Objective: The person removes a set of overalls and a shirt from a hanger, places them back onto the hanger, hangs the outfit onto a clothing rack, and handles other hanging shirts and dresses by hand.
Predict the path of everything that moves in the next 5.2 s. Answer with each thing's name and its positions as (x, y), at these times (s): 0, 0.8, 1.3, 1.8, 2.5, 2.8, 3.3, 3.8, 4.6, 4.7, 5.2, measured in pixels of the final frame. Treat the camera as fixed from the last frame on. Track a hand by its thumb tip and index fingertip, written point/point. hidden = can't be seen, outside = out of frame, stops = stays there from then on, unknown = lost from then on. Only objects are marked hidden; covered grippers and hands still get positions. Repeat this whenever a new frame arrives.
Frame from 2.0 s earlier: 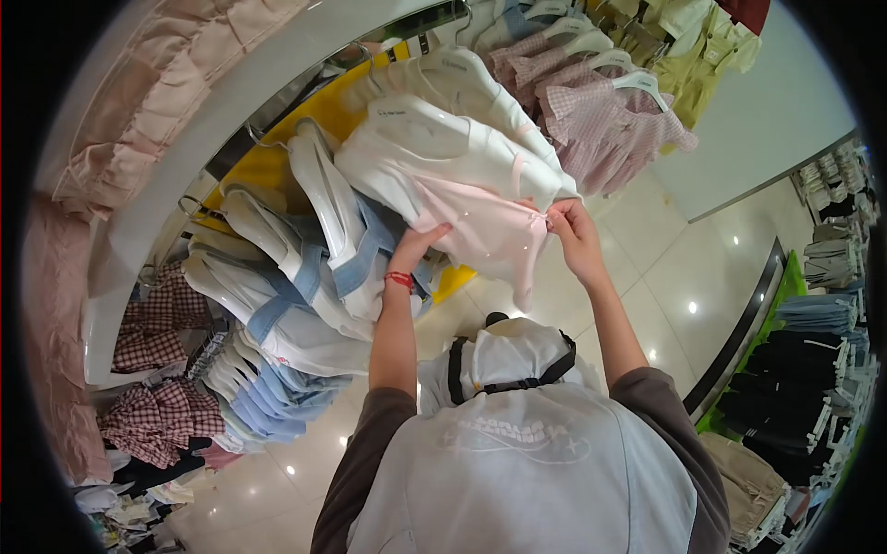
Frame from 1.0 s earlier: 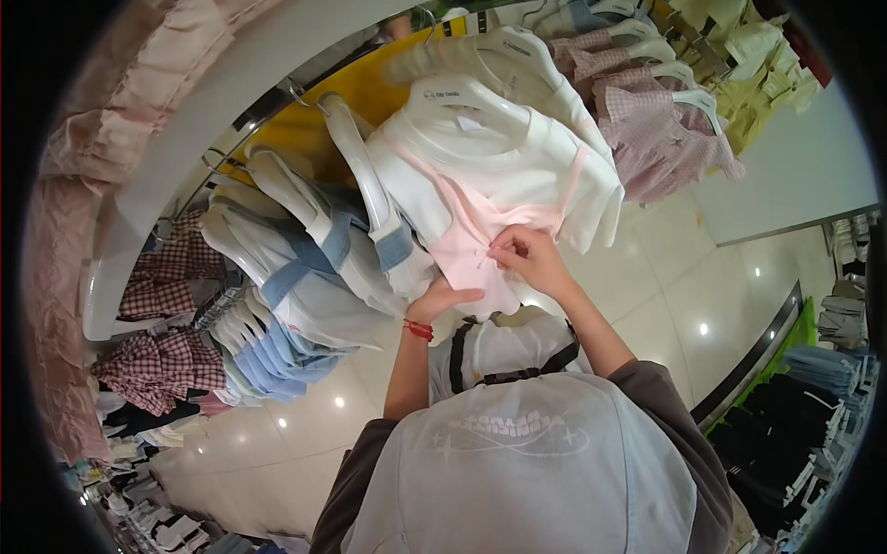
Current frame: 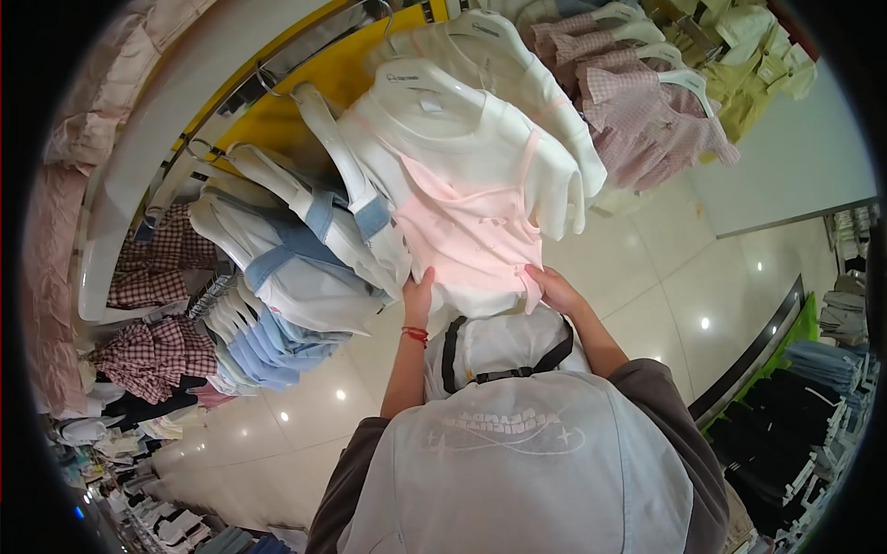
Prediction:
white shirt with pink camisole outfit on hanger: (464, 194) (469, 190) (472, 183) (471, 180) (471, 182) (470, 187) (463, 182) (443, 183) (426, 160) stops
white shirt with pink camisole outfit on hanger: (520, 90) (520, 90) (520, 90) (520, 90) (520, 90) (520, 90) (520, 90) (520, 90) (509, 121) stops
left hand: (429, 269)/(415, 261) (487, 276)/(482, 269) (486, 250)/(464, 239) (491, 267)/(487, 259) (495, 262)/(484, 253) (484, 260)/(478, 257) (508, 279)/(497, 271) (427, 267)/(421, 261) (571, 266)/(572, 243) (563, 241)/(558, 211) (531, 184)/(520, 176)
right hand: (528, 266)/(515, 267) (529, 260)/(518, 266) (527, 265)/(516, 262) (501, 259)/(501, 234) (510, 249)/(500, 241) (516, 255)/(504, 247) (514, 265)/(507, 254) (547, 251)/(536, 239) (556, 173)/(555, 166) (572, 178)/(564, 173) (551, 206)/(556, 181)

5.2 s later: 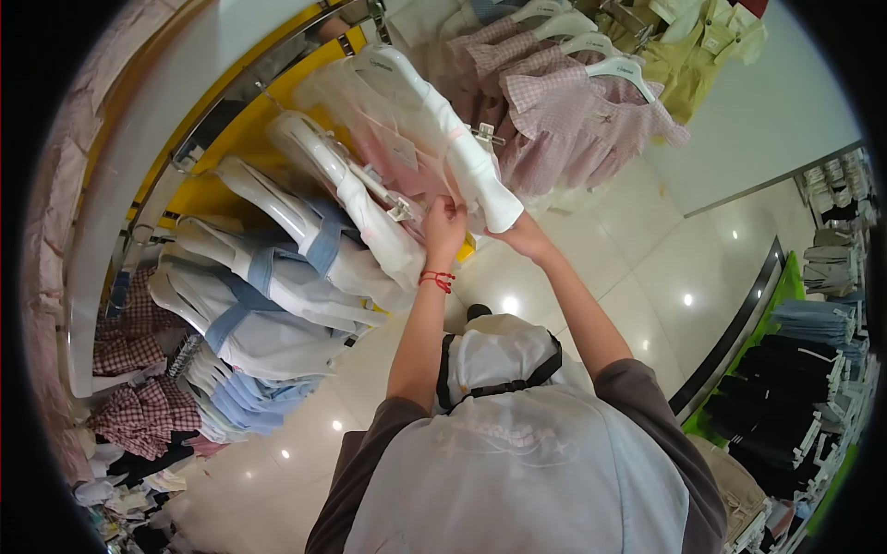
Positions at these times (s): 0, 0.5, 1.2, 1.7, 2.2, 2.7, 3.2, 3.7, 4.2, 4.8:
white shirt with pink camisole outfit on hanger: (430, 150) (452, 170) (489, 197) (486, 202) (482, 202) (486, 199) (472, 183) (430, 169) (434, 189) (439, 184)
left hand: (465, 208)/(454, 201) (453, 245)/(424, 223) (438, 246)/(439, 229) (440, 255)/(430, 231) (445, 271)/(434, 250) (446, 266)/(434, 244) (416, 295)/(418, 298) (448, 313)/(447, 291) (452, 338)/(459, 315) (422, 331)/(415, 324)
right hand: (486, 227)/(490, 200) (493, 221)/(486, 222) (547, 284)/(532, 264) (562, 267)/(549, 261) (567, 258)/(553, 258) (559, 278)/(551, 267) (569, 265)/(566, 273) (566, 222)/(559, 221) (510, 194)/(535, 173) (525, 208)/(534, 205)

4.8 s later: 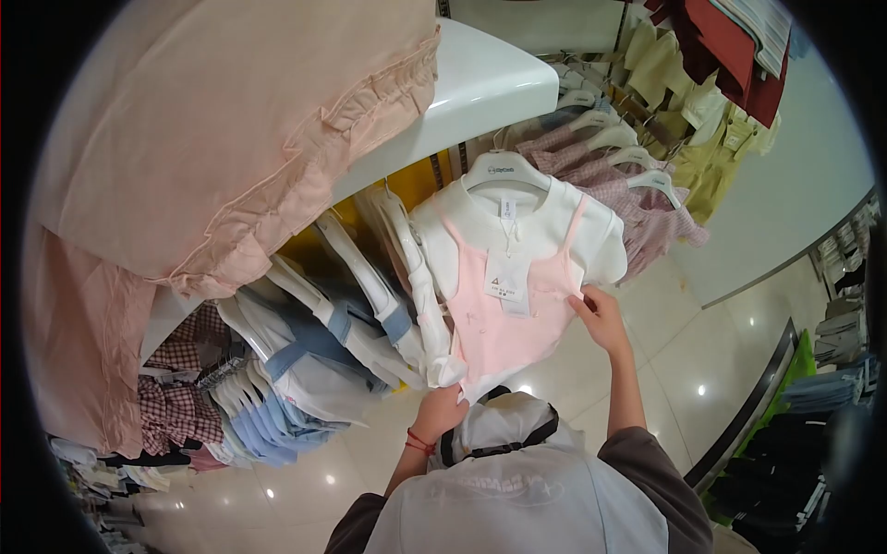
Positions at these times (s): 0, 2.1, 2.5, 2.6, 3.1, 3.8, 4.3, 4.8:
white shirt with pink camisole outfit on hanger: (513, 277) hidden (480, 247) (483, 254) (517, 248) (535, 255) (537, 268) (513, 270)

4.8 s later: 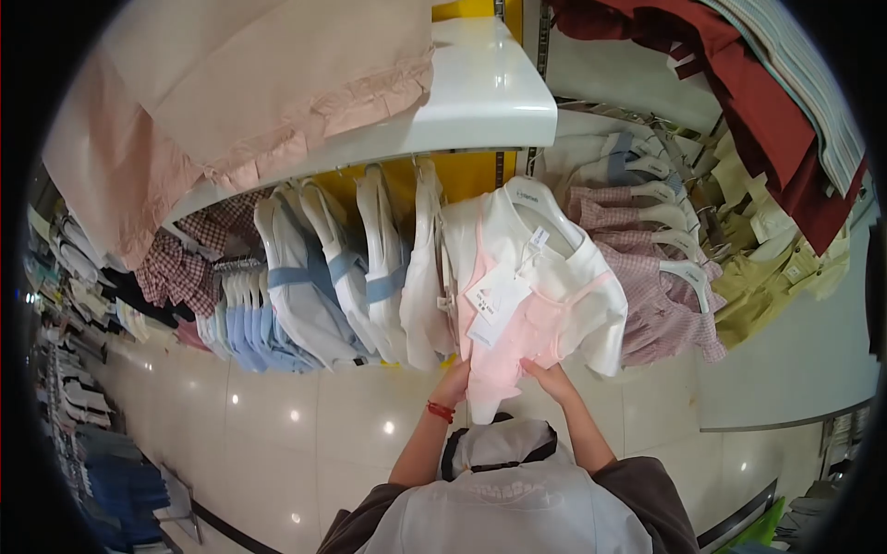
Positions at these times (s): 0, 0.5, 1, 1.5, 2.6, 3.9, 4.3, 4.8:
white shirt with pink camisole outfit on hanger: (516, 298) (513, 302) (518, 299) (501, 298) (498, 296) (496, 299) (491, 293) (507, 266)
left hand: (476, 349)/(484, 345) (432, 333)/(429, 332) (438, 356)/(421, 344) (452, 362)/(447, 348) (505, 370)/(490, 353) (457, 362)/(466, 353) (459, 364)/(460, 359) (574, 350)/(561, 339)
right hand: (526, 360)/(531, 344) (569, 350)/(567, 346) (529, 378)/(534, 362) (488, 391)/(485, 368) (482, 395)/(490, 393) (535, 401)/(537, 396) (565, 419)/(566, 416) (650, 366)/(667, 360)

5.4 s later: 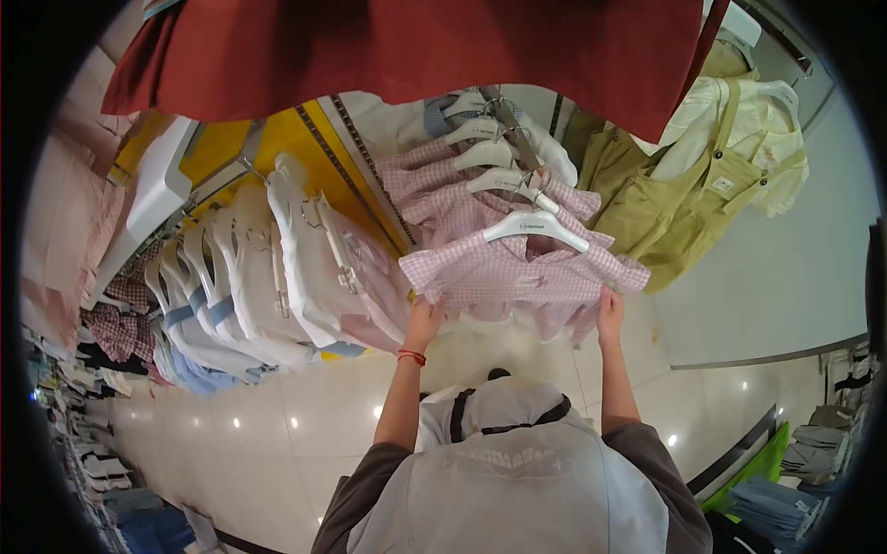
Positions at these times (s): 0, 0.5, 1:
pink gingham dress on hanger: (520, 277) (515, 285) (518, 297)
left hand: (443, 298)/(441, 291) (436, 323)/(431, 311) (454, 348)/(455, 336)
right hand: (604, 289)/(599, 293) (603, 287)/(595, 288) (581, 316)/(578, 303)

